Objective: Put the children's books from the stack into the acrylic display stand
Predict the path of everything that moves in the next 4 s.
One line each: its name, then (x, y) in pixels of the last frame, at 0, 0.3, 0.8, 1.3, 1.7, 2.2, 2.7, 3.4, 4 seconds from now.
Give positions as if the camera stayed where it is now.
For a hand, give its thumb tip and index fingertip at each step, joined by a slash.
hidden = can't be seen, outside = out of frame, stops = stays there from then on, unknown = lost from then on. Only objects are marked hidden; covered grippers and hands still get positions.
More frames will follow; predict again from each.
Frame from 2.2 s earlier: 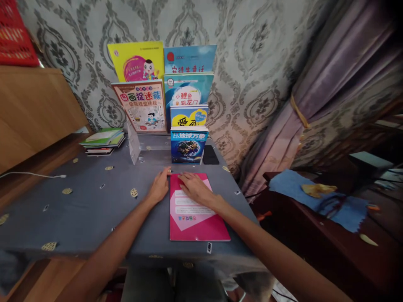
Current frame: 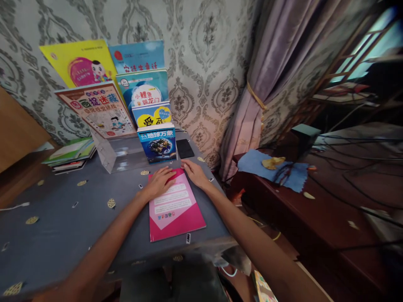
pink children's picture book: (173, 202) (173, 203) (172, 202) (171, 198) (172, 198) (170, 199) (153, 195) stops
left hand: (174, 180)/(176, 173) (176, 181)/(179, 173) (183, 195)/(190, 189) (195, 229)/(205, 224) (178, 236)/(192, 230) (145, 233)/(161, 227) (125, 200)/(133, 196) (151, 188)/(154, 183) (157, 190)/(157, 186)
right hand: (184, 165)/(178, 161) (184, 165)/(178, 162) (182, 166)/(178, 163) (182, 167)/(178, 164) (182, 167)/(178, 165) (183, 169)/(179, 165) (177, 173)/(175, 171) (166, 175)/(158, 171) (188, 194)/(180, 193)

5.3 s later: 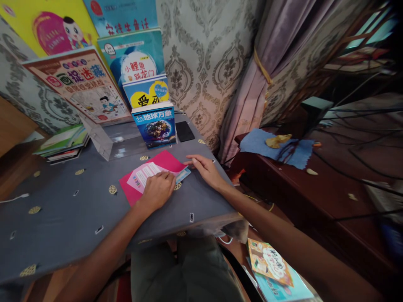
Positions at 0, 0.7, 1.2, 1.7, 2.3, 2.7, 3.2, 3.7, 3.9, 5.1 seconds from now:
pink children's picture book: (153, 178) (152, 179) (151, 181) (142, 185) (141, 186) (140, 186) (140, 187) (140, 187) (141, 187) (137, 173)
left hand: (174, 178)/(173, 180) (172, 190)/(171, 180) (148, 208)/(147, 195) (154, 218)/(154, 204) (154, 215)/(155, 205) (151, 213)/(154, 206) (150, 212)/(154, 206) (147, 211)/(150, 205) (132, 200)/(131, 191) (120, 169)/(118, 161)
right hand: (192, 159)/(184, 158) (186, 169)/(182, 172) (184, 172)/(181, 173) (163, 170)/(158, 167) (162, 177)/(157, 178) (158, 190)/(154, 193) (157, 195)/(154, 195) (158, 213)/(152, 201) (160, 214)/(152, 201) (161, 195)/(162, 160)

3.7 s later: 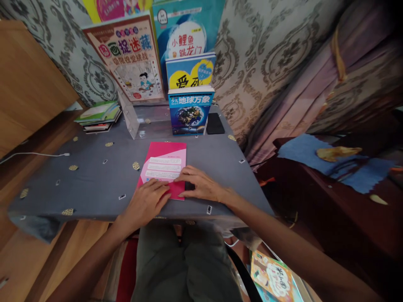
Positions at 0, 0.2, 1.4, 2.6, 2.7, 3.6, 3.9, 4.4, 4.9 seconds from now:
pink children's picture book: (164, 169) (164, 169) (163, 154) (177, 173) stops
left hand: (168, 192)/(170, 187) (154, 179)/(154, 171) (151, 147)/(148, 139) (158, 173)/(169, 164) (157, 169)/(168, 162) (180, 154)/(189, 152) (186, 154)/(196, 150) (185, 154)/(196, 151) (186, 168)/(199, 167)
right hand: (177, 197)/(172, 184) (178, 198)/(172, 184) (181, 181)/(188, 148) (197, 153)/(190, 154) (197, 152)/(189, 154) (203, 146)/(196, 142) (204, 142)/(198, 139) (201, 147)/(194, 144) (200, 147)/(194, 145)

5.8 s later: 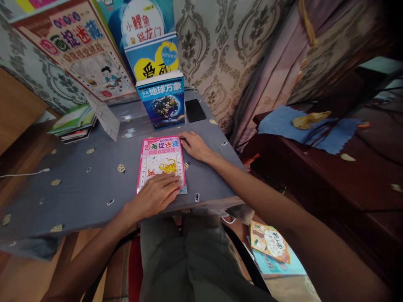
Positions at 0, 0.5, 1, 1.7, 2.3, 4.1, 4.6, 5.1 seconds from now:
pink children's picture book: (162, 164) (162, 164) (162, 166) (163, 166) (162, 166) (156, 162) (137, 148) (139, 144)
left hand: (178, 191)/(183, 185) (181, 203)/(186, 192) (183, 159)/(177, 153) (179, 137)/(173, 139) (159, 150)/(156, 140) (139, 146)/(141, 145) (103, 141)/(121, 139) (103, 143)/(127, 144)
right hand: (181, 141)/(176, 139) (181, 141)/(175, 139) (186, 138)/(177, 132) (187, 135)/(179, 128) (173, 156)/(173, 140) (173, 182)/(171, 155) (155, 149)/(161, 146) (156, 150)/(164, 152)

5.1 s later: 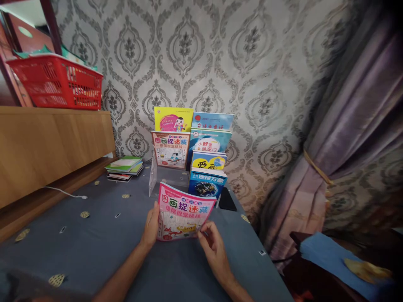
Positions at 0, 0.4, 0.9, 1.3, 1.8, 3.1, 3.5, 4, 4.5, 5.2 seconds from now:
pink children's picture book: (183, 215) (181, 213) (179, 213) (175, 204) (176, 207) (170, 191) (167, 172) (170, 141) (170, 140) (172, 148)
left hand: (157, 201)/(167, 207) (160, 205)/(162, 210) (162, 214)/(161, 214) (160, 204)/(160, 201) (157, 207)/(158, 206) (156, 189)/(155, 189) (154, 170)/(155, 170) (158, 146)/(158, 143) (158, 146)/(159, 140) (158, 152)/(158, 148)
right hand: (199, 230)/(202, 235) (201, 226)/(204, 232) (198, 221)/(194, 216) (191, 212)/(189, 214) (192, 217)/(190, 217) (184, 191)/(182, 192) (180, 170)/(181, 172) (183, 147)/(183, 146) (185, 147)/(183, 146) (184, 153)/(186, 136)

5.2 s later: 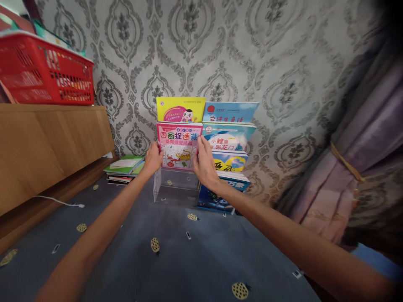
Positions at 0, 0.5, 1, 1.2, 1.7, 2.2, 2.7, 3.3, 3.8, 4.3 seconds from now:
left hand: (162, 152)/(161, 147) (161, 148)/(161, 147) (158, 146)/(160, 148) (158, 146)/(159, 147) (158, 143)/(158, 148) (159, 140)/(159, 144) (158, 140)/(158, 144) (157, 141)/(158, 143) stops
right hand: (194, 153)/(196, 133) (190, 158)/(188, 141) (188, 159)/(186, 144) (187, 160)/(186, 145) (185, 161)/(184, 146) (186, 163)/(182, 149) (183, 175)/(176, 163) (182, 226)/(171, 215) (185, 236)/(175, 225) (182, 240)/(173, 229)

